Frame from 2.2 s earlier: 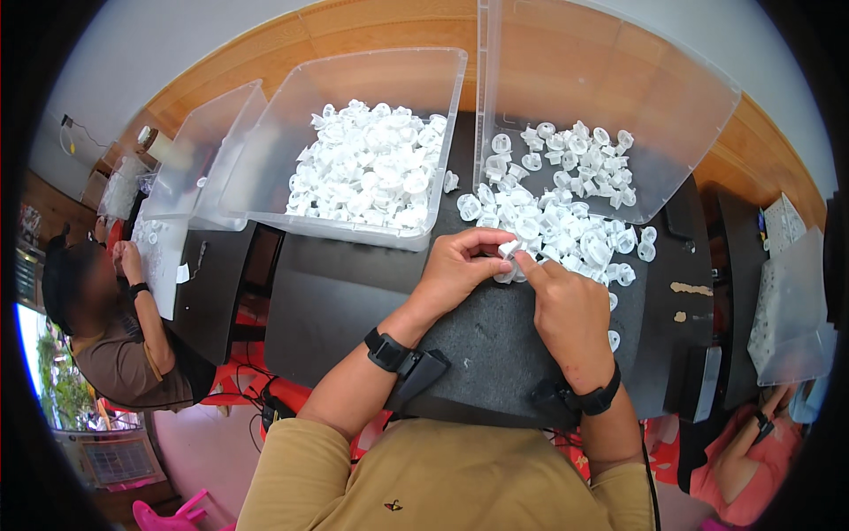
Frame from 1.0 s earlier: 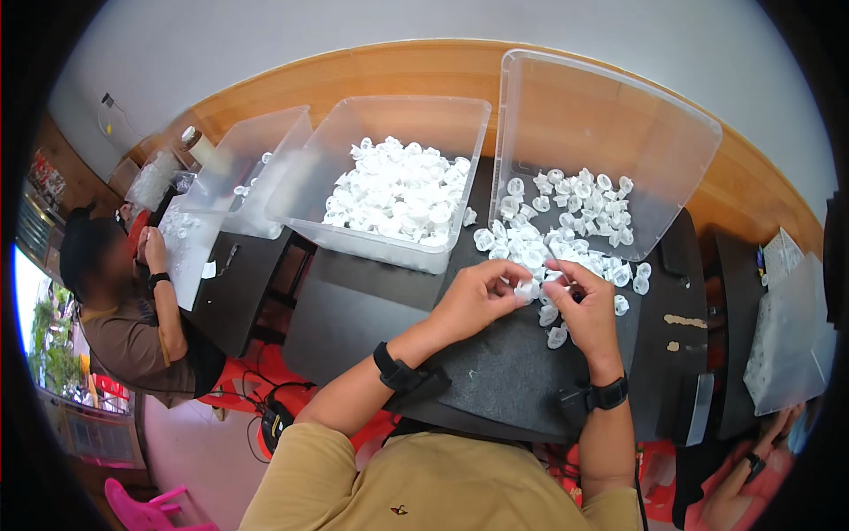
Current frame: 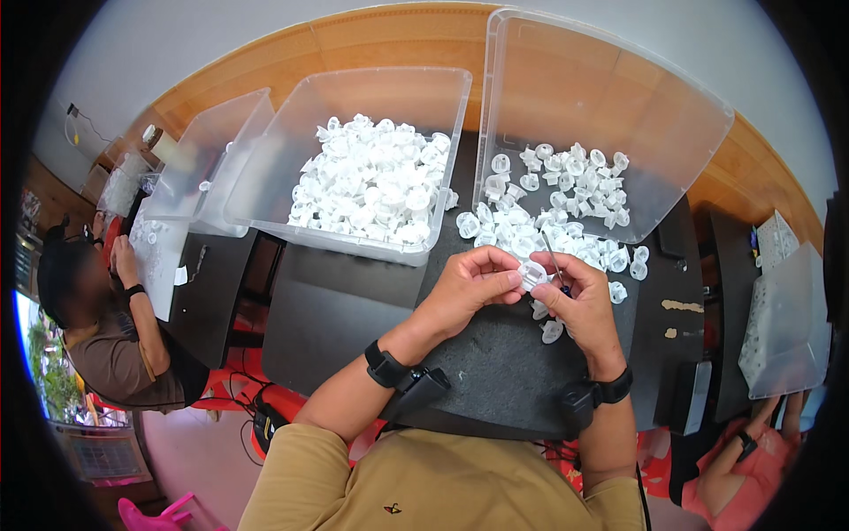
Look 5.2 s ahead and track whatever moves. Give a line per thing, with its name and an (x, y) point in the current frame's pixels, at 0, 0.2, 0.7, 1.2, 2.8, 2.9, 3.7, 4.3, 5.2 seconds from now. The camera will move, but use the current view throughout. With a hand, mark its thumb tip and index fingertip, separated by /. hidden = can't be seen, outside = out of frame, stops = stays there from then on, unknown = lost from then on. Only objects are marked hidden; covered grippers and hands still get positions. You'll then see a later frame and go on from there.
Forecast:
right hand: (534, 287)/(535, 258) (533, 291)/(534, 260) (527, 297)/(531, 272) (524, 298)/(535, 275) (517, 295)/(529, 271) (517, 295)/(529, 271) (526, 300)/(537, 279) (528, 288)/(540, 276) (519, 292)/(531, 273)

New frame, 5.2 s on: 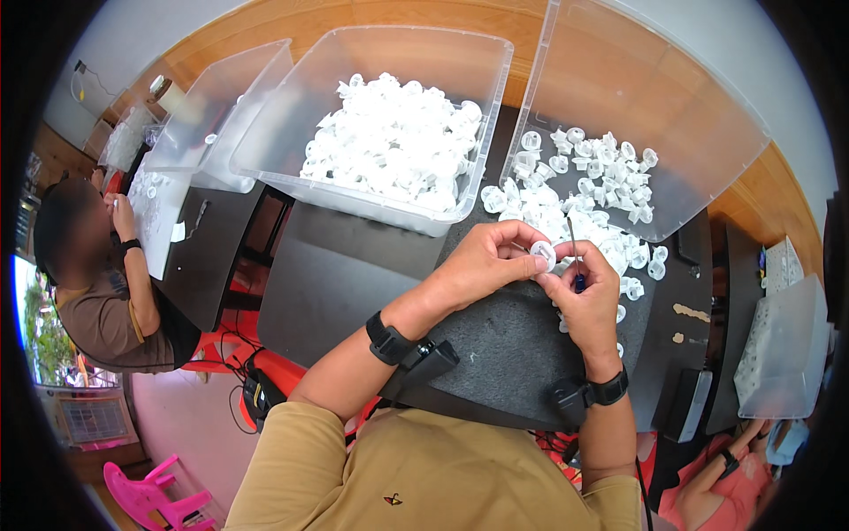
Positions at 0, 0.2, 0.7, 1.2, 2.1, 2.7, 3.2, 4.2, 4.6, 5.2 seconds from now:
small screwdriver with dark blue handle: (576, 260) (569, 257) (566, 258) (573, 262) (575, 265) (572, 267) (575, 266) (560, 270) (591, 258) (590, 274)
right hand: (541, 275)/(555, 257) (540, 278)/(555, 257) (540, 275)/(551, 260) (541, 274)/(554, 259) (541, 276)/(553, 258) (538, 278)/(552, 259) (540, 277)/(551, 257) (540, 282)/(548, 257) (552, 276)/(558, 254) (557, 267)/(567, 245)

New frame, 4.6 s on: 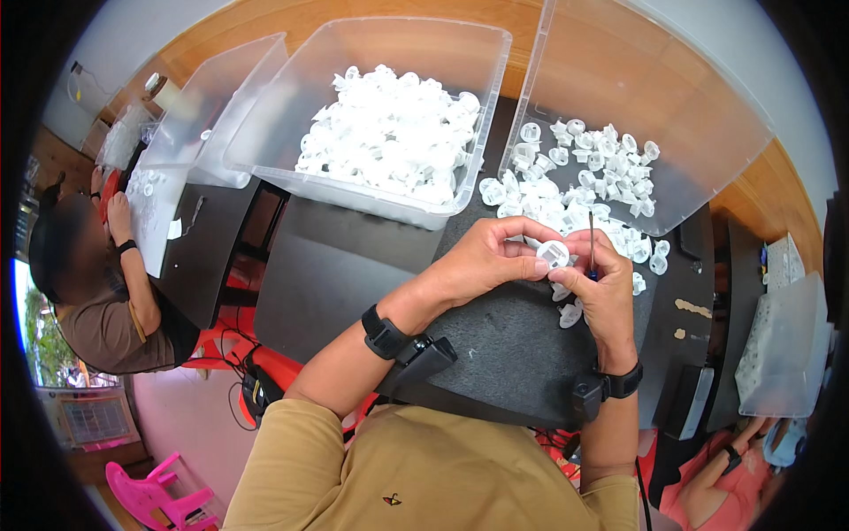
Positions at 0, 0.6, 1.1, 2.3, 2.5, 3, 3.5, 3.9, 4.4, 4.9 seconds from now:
small screwdriver with dark blue handle: (592, 252) (591, 269) (562, 255) hidden hidden hidden (580, 253) (576, 245) (553, 250) (545, 251)
white translucent plastic cap part: (553, 255) (539, 242) (529, 229) (528, 235) (527, 236) (530, 245) (537, 248) (545, 249) (530, 233) (531, 233)
left hand: (546, 264)/(555, 236) (533, 247)/(540, 226) (523, 242)/(528, 214) (523, 249)/(529, 220) (522, 250)/(529, 222) (524, 256)/(532, 234) (529, 252)/(537, 228) (534, 260)/(545, 234) (523, 248)/(530, 215) (522, 248)/(529, 219)
right hand: (551, 271)/(558, 248) (557, 262)/(567, 239) (572, 267)/(559, 232) (566, 271)/(550, 234) (565, 273)/(549, 236) (566, 273)/(547, 243) (566, 261)/(568, 235) (555, 258)/(558, 256) (569, 274)/(558, 240) (561, 275)/(549, 237)

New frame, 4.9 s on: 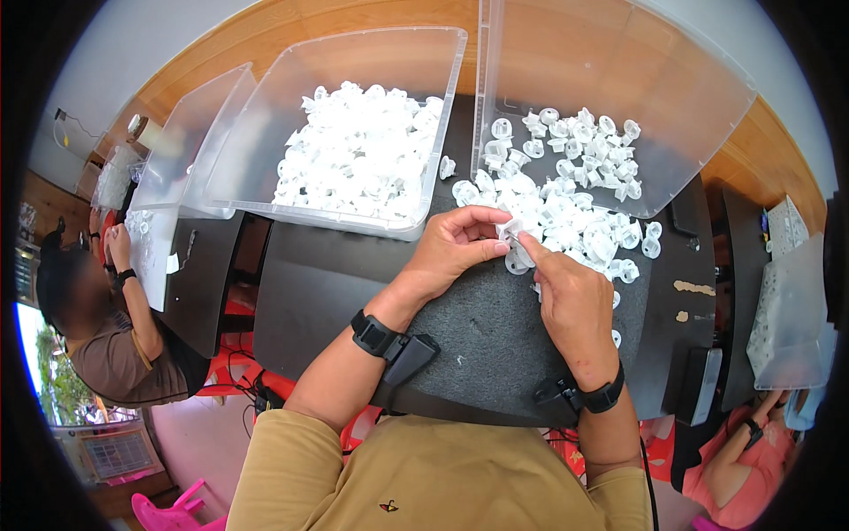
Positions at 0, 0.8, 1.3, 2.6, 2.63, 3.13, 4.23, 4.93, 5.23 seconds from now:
right hand: (544, 272)/(526, 234) (539, 275)/(520, 242) (558, 265)/(540, 227) (550, 278)/(534, 245) (550, 279)/(535, 246) (553, 269)/(545, 239) (544, 272)/(525, 234) stops

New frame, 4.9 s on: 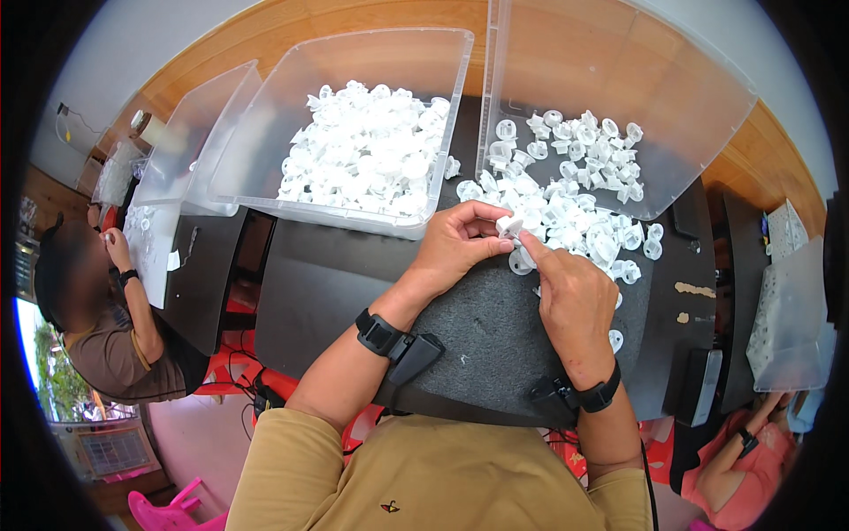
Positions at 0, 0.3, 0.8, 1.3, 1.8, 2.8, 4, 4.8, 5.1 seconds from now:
small screwdriver with dark blue handle: hidden hidden hidden hidden (524, 250) (574, 253) (563, 245) (557, 256) (557, 257)
white translucent plastic cap part: hidden hidden hidden hidden hidden (540, 255) (532, 250) (523, 256) (523, 258)
left hand: (508, 244)/(508, 216) (509, 244)/(508, 217) (510, 251)/(512, 224) (506, 242)/(506, 216) (514, 249)/(514, 222) (529, 274)/(534, 245) (526, 260)/(529, 238) stops
right hand: (548, 269)/(529, 234) (547, 269)/(528, 235) (543, 272)/(526, 240) (548, 272)/(530, 237) (550, 270)/(536, 244) (550, 259)/(556, 261) (542, 260)/(546, 257) stops

